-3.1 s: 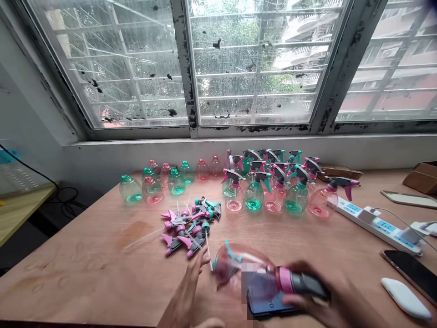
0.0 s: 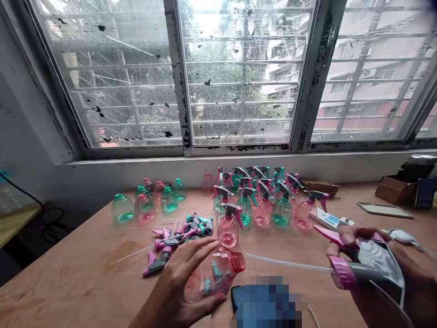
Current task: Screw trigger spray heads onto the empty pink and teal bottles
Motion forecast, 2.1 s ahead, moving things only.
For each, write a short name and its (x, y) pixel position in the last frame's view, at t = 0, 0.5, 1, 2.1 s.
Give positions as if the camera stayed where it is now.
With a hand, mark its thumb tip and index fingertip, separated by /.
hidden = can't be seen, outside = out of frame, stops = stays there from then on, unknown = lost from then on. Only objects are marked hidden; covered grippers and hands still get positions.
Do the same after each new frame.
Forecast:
clear pink bottle: (213, 275) (219, 271) (218, 263) (222, 258)
pink and grey trigger spray head: hidden (280, 268) (261, 254) (293, 289)
left hand: (218, 288)/(219, 245) (228, 289)/(224, 245) (224, 269)/(230, 249) (221, 296)/(197, 226)

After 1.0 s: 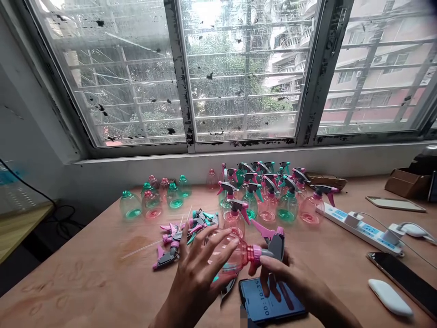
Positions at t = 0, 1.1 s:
pink and grey trigger spray head: (270, 248) (305, 283)
left hand: (232, 262)/(238, 242) (230, 287)/(205, 220)
right hand: (256, 254)/(250, 261) (262, 271)/(267, 257)

